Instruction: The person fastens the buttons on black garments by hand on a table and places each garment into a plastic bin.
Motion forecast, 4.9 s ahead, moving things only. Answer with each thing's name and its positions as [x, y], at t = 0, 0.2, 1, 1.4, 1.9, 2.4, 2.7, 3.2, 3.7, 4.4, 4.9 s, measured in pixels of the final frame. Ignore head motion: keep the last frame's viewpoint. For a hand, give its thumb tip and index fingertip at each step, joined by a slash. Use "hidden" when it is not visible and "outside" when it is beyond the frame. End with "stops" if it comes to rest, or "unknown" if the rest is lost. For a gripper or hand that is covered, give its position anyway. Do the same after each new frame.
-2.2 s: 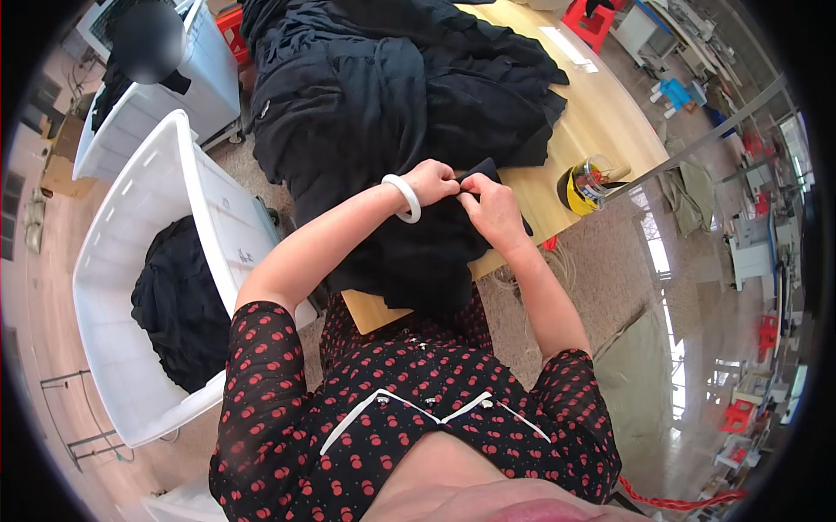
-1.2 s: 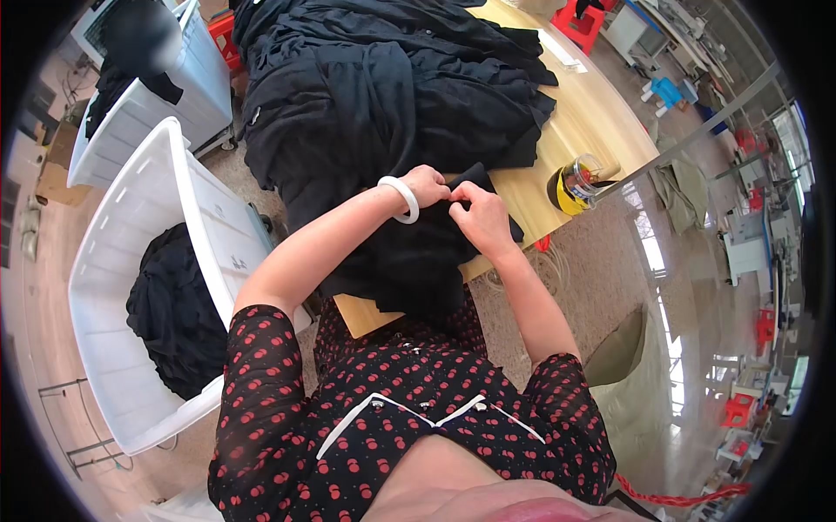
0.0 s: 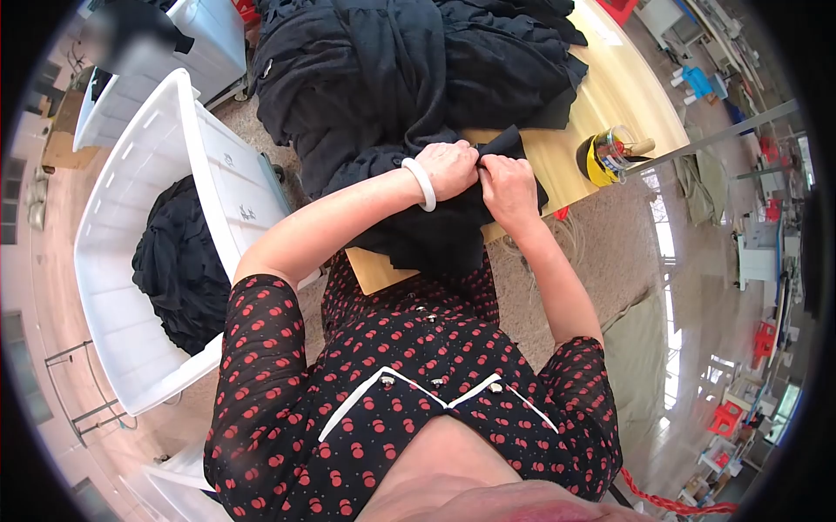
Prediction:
black button-up garment: [425, 224] [423, 224] [452, 211] [374, 165] [115, 261] hidden hidden hidden hidden hidden hidden
black button-up garment: hidden hidden hidden hidden [409, 49] [421, 66] [430, 112] [440, 149] [431, 125] [539, 151] [441, 143]
left hand: [472, 169]/[465, 165] [470, 162]/[464, 161] [442, 230]/[463, 147] [297, 168]/[301, 113] [34, 331]/[43, 330] [309, 100]/[292, 44] [347, 80]/[380, 47] [345, 115]/[362, 64] [363, 98]/[382, 64] [370, 77]/[374, 52] outside
right hand: [481, 169]/[485, 168] [480, 168]/[484, 166] [505, 227]/[489, 214] [511, 155]/[481, 148] [490, 25]/[488, 6] [482, 133]/[478, 121] [467, 196]/[467, 185] [518, 176]/[516, 163] [467, 213]/[480, 193] [754, 208]/[747, 168] [738, 185]/[731, 147]

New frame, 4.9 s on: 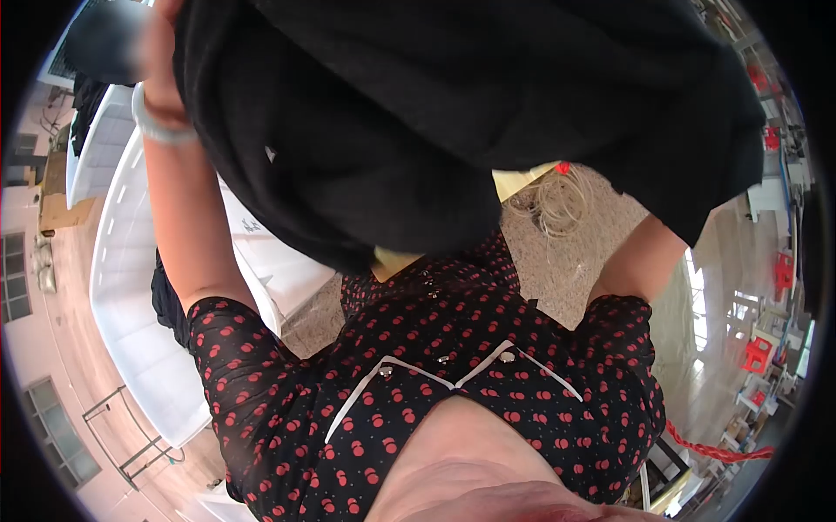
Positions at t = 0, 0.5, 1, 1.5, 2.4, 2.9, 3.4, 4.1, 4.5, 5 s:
black button-up garment: [431, 111] [409, 122] [407, 127] [414, 130] [415, 150] [410, 158] [418, 156] [415, 154] [412, 146] [401, 155]
left hand: [189, 8]/outside [454, 187]/[425, 166] [402, 179]/[401, 177] [322, 129]/[320, 123] [409, 113]/[402, 111] [420, 113]/[414, 118] [419, 121]/[413, 121] [413, 126]/[407, 118] [404, 122]/[404, 117] [391, 126]/[397, 119]
right hand: [734, 108]/[719, 70] [551, 99]/[549, 84] [496, 91]/[496, 82] [569, 57]/[569, 52] [422, 134]/[424, 128] [427, 123]/[424, 116] [426, 116]/[418, 106] [424, 122]/[419, 117] [424, 121]/[425, 122] [415, 124]/[413, 118]

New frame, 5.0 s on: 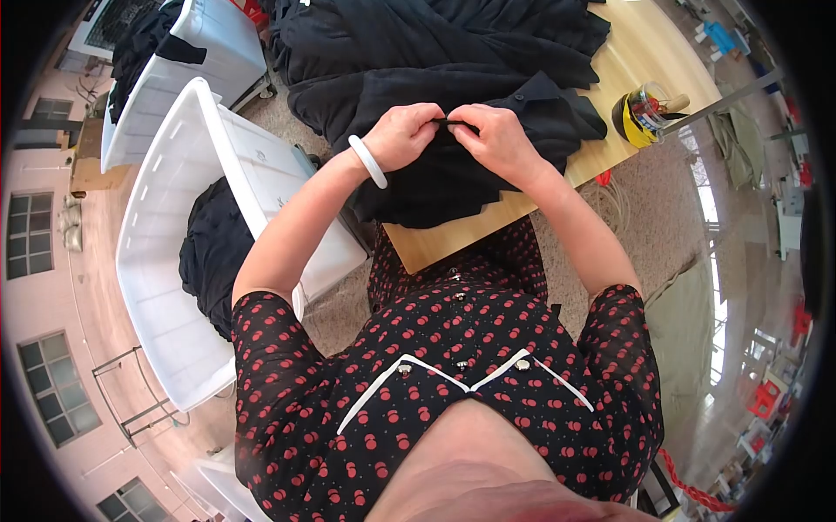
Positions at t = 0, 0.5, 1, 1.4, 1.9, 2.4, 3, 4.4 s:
black button-up garment: [441, 154] [450, 156] [459, 159] [461, 161] [462, 172] [457, 154] stops
left hand: [433, 125]/[440, 118] [444, 127]/[437, 120] [471, 124]/[466, 121] [475, 121]/[472, 124] [480, 127]/[472, 121] [472, 119]/[472, 115] [464, 125]/[470, 118] [493, 114]/[490, 120]
right hand: [458, 126]/[456, 120] [493, 146]/[490, 140] [484, 135]/[481, 129] [482, 130]/[482, 122] [489, 123]/[486, 118] [490, 119]/[486, 115] [484, 134]/[493, 126] [515, 122]/[512, 120]

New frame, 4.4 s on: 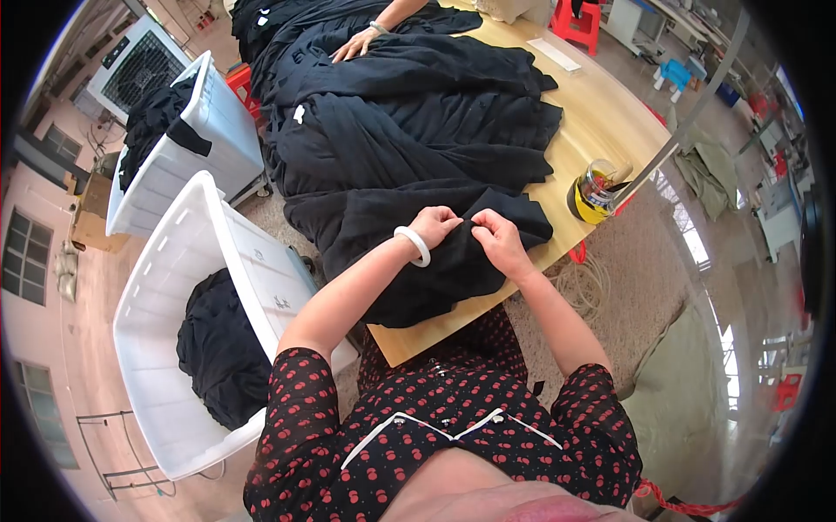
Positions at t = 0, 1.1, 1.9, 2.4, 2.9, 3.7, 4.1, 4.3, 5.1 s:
black button-up garment: [431, 254] [430, 257] [430, 257] [437, 261] [425, 261] [428, 263] [424, 263] [453, 253] [146, 291]
left hand: [459, 221]/[458, 227] [469, 221]/[469, 225] [466, 225]/[463, 226] [465, 227]/[458, 228] [467, 234]/[462, 231] [464, 225]/[462, 224] [461, 253]/[458, 226] [447, 293]/[442, 212] [29, 317]/[30, 328]
right hand: [475, 228]/[473, 226] [475, 231]/[473, 227] [476, 231]/[477, 225] [472, 233]/[474, 233] [476, 234]/[478, 235] [478, 229]/[476, 225] [482, 248]/[474, 237] [558, 284]/[546, 271] [495, 214]/[508, 182]

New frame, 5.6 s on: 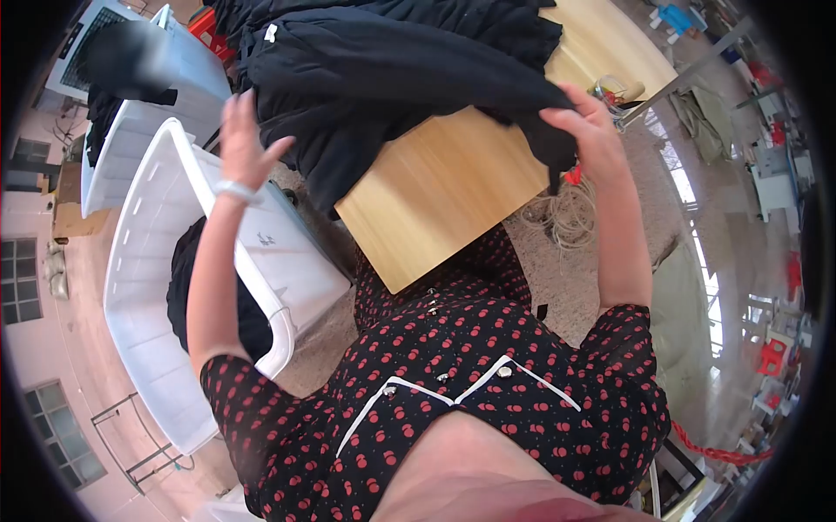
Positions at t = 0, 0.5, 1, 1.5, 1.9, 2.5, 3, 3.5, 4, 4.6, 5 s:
black button-up garment: [411, 72] [528, 115] [411, 152] [426, 152] [427, 154] [410, 180] [416, 179] stops
left hand: [285, 138]/[249, 92] [318, 45]/[329, 22] [299, 150]/[292, 127] [428, 114]/[411, 103] [406, 121]/[406, 117] [383, 146]/[379, 151] [404, 149]/[395, 147] [404, 142]/[399, 140] [406, 147]/[403, 153] [407, 151]/[402, 156] [404, 162]/[403, 154]
right hand: [546, 111]/[535, 91] [738, 144]/[723, 109] [521, 77]/[517, 69] [481, 113]/[485, 84] [514, 104]/[509, 94] [426, 164]/[426, 158] [397, 185]/[402, 175] [415, 151]/[414, 147] [419, 157]/[416, 148] [417, 154]/[418, 151] [416, 155]/[422, 157]

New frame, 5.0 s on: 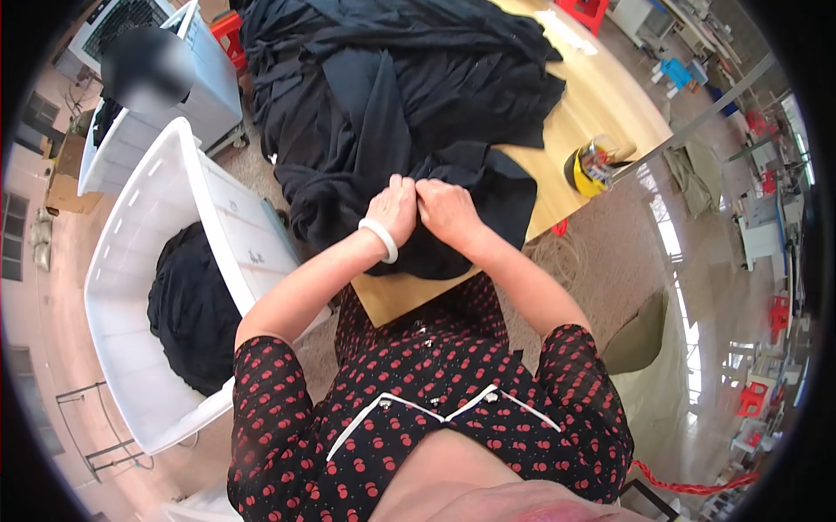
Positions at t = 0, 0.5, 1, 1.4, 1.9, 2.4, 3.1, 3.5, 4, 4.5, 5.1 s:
left hand: [407, 199]/[406, 191] [402, 195]/[407, 188] [408, 180]/[396, 187] [428, 174]/[422, 171] [436, 172]/[433, 173] [434, 181]/[430, 178] [429, 197]/[433, 189] [453, 195]/[442, 179] [452, 175]/[447, 171] [458, 171]/[451, 172] [458, 183]/[454, 188]
right hand: [420, 194]/[425, 196] [421, 192]/[421, 191] [442, 210]/[443, 203] [446, 191]/[443, 185] [448, 181]/[446, 176] [448, 180]/[446, 175] [445, 189]/[446, 184] [467, 222]/[473, 215] [484, 190]/[480, 183] [470, 183]/[466, 178] [466, 191]/[468, 185]

